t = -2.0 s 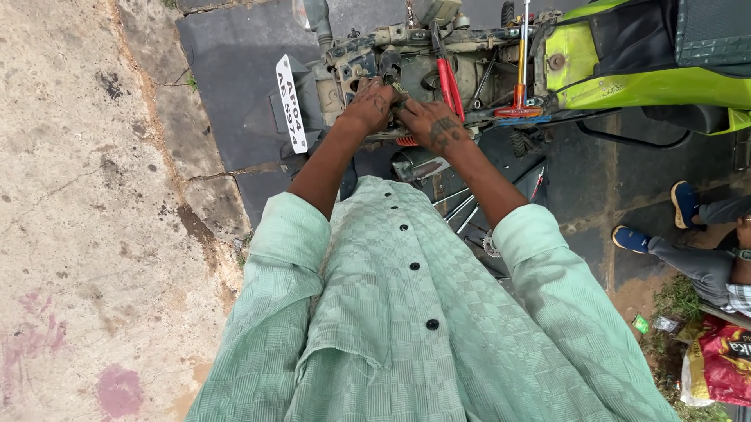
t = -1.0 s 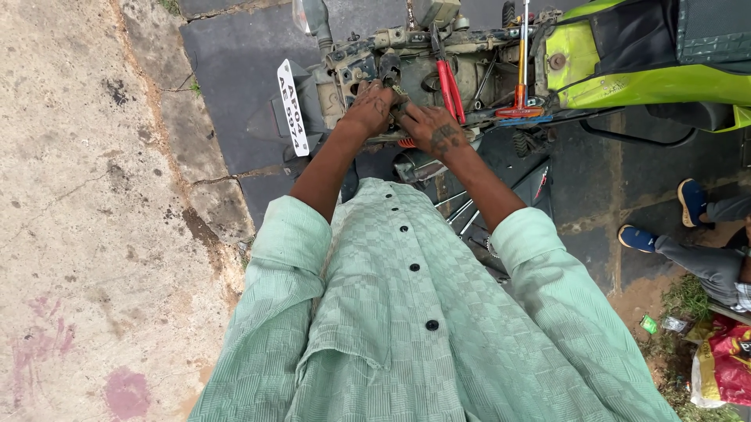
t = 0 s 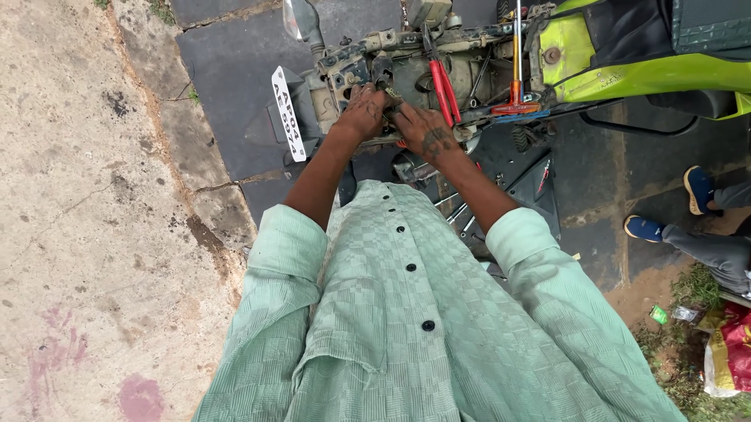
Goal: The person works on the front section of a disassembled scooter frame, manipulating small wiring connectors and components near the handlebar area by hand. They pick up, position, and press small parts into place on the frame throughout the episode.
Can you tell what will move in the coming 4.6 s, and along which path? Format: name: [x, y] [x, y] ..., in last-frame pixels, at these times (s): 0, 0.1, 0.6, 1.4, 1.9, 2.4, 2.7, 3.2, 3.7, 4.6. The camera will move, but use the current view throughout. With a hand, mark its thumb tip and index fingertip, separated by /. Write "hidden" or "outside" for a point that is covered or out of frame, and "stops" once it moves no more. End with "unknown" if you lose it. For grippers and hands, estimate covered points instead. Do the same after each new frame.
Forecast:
left hand: [382, 116]/[389, 101] [380, 114]/[390, 103] [379, 122]/[399, 107] [379, 114]/[375, 114] [374, 125]/[378, 115] [380, 124]/[379, 112] [374, 123]/[379, 116] [382, 131]/[383, 116] [412, 116]/[409, 111] [404, 127]/[405, 123]
right hand: [404, 129]/[398, 120] [398, 130]/[399, 119] [402, 111]/[403, 125] [390, 132]/[390, 124] [389, 131]/[390, 124] [428, 100]/[434, 95] [453, 132]/[459, 125] [435, 138]/[437, 129] [440, 133]/[436, 133] [434, 124]/[424, 124]

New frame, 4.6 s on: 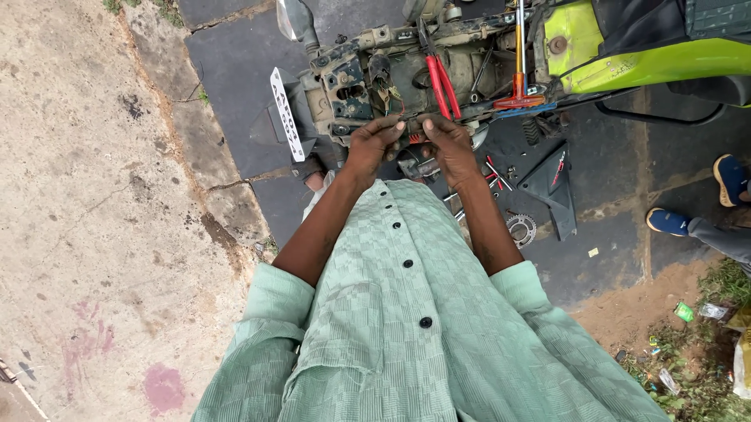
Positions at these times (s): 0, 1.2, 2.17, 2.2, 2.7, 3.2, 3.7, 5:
left hand: [401, 126]/[403, 120] [368, 118]/[377, 109] [374, 116]/[369, 117] [374, 116]/[370, 116] [387, 123]/[372, 121] [384, 125]/[382, 114] [391, 124]/[385, 121] [384, 131]/[382, 117]
right hand: [431, 121]/[421, 122] [396, 121]/[394, 114] [391, 126]/[392, 117] stops

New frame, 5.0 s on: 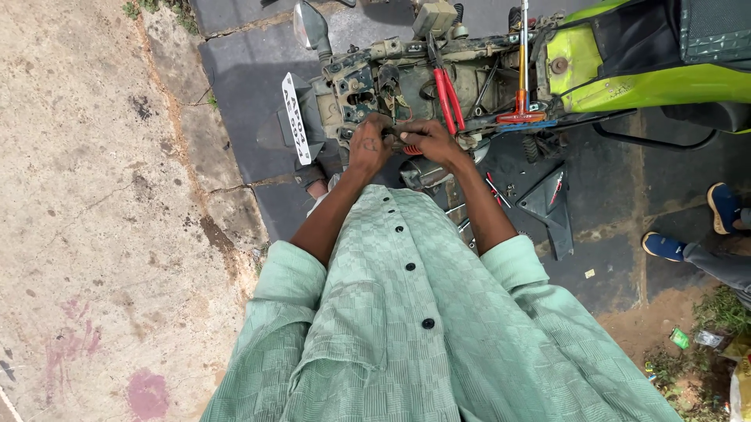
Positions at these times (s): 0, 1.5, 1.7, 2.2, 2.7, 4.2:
left hand: [390, 138]/[388, 124] [389, 124]/[392, 117] [391, 122]/[393, 114] [420, 158]/[420, 141] [390, 134]/[385, 109] [390, 128]/[388, 96]
right hand: [401, 135]/[397, 129] [401, 121]/[401, 114] [407, 121]/[409, 112] [418, 124]/[413, 125] [423, 124]/[423, 122] [399, 129]/[402, 123]

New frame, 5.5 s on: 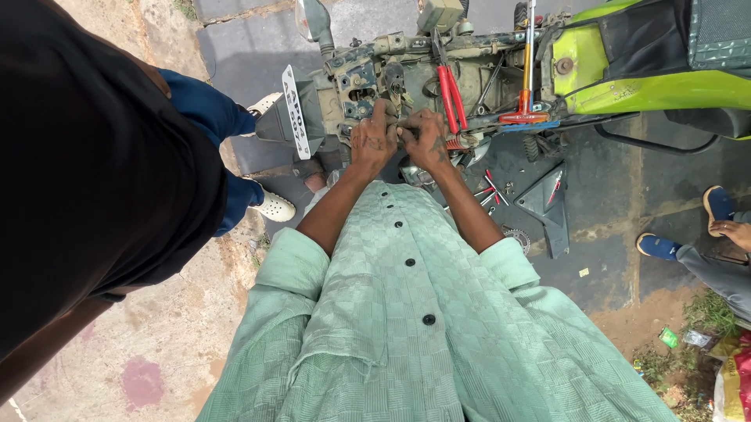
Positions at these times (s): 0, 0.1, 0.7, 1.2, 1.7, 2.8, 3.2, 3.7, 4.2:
left hand: [394, 126]/[387, 110] [395, 128]/[389, 111] [398, 137]/[391, 108] [394, 131]/[392, 107] [391, 122]/[389, 102] [397, 129]/[393, 121] [394, 129]/[397, 119] [396, 134]/[397, 126] [398, 137]/[400, 124]
right hand: [400, 133]/[399, 125] [401, 134]/[403, 128] [406, 129]/[400, 127] [398, 130]/[406, 119] [400, 124]/[416, 107] [406, 126]/[413, 109] [406, 129]/[416, 107] [407, 131]/[414, 118] [408, 125]/[421, 120]

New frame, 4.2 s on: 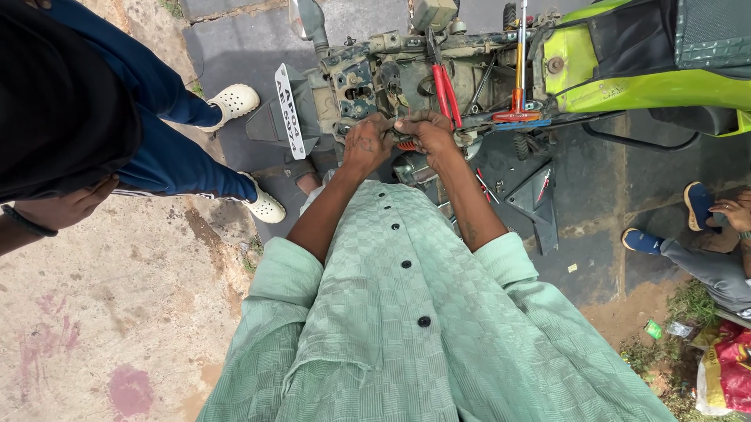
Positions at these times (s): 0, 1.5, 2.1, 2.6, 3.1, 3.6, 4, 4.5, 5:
right hand: [398, 125]/[411, 120] [405, 120]/[416, 108] [404, 132]/[410, 106] [403, 127]/[412, 113] [410, 128]/[425, 126] [416, 112]/[419, 111] [402, 118]/[415, 107] [405, 120]/[417, 110] [405, 133]/[413, 113]

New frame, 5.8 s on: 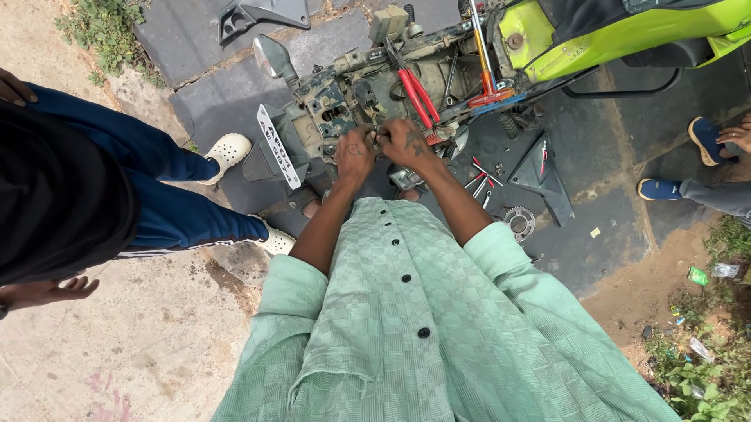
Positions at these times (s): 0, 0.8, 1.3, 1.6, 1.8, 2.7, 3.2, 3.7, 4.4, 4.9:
left hand: [371, 133]/[371, 126] [375, 149]/[373, 132] [370, 141]/[370, 133] [372, 132]/[367, 130] [367, 123]/[366, 125] [372, 138]/[377, 119] [381, 133]/[373, 124] stops
right hand: [382, 139]/[384, 136] [376, 144]/[377, 137] [371, 133]/[377, 141] [378, 122]/[379, 128] [379, 121]/[380, 127] [383, 118]/[382, 120] [381, 115]/[380, 120] [378, 115]/[377, 124] [378, 118]/[380, 123] [381, 131]/[380, 127]

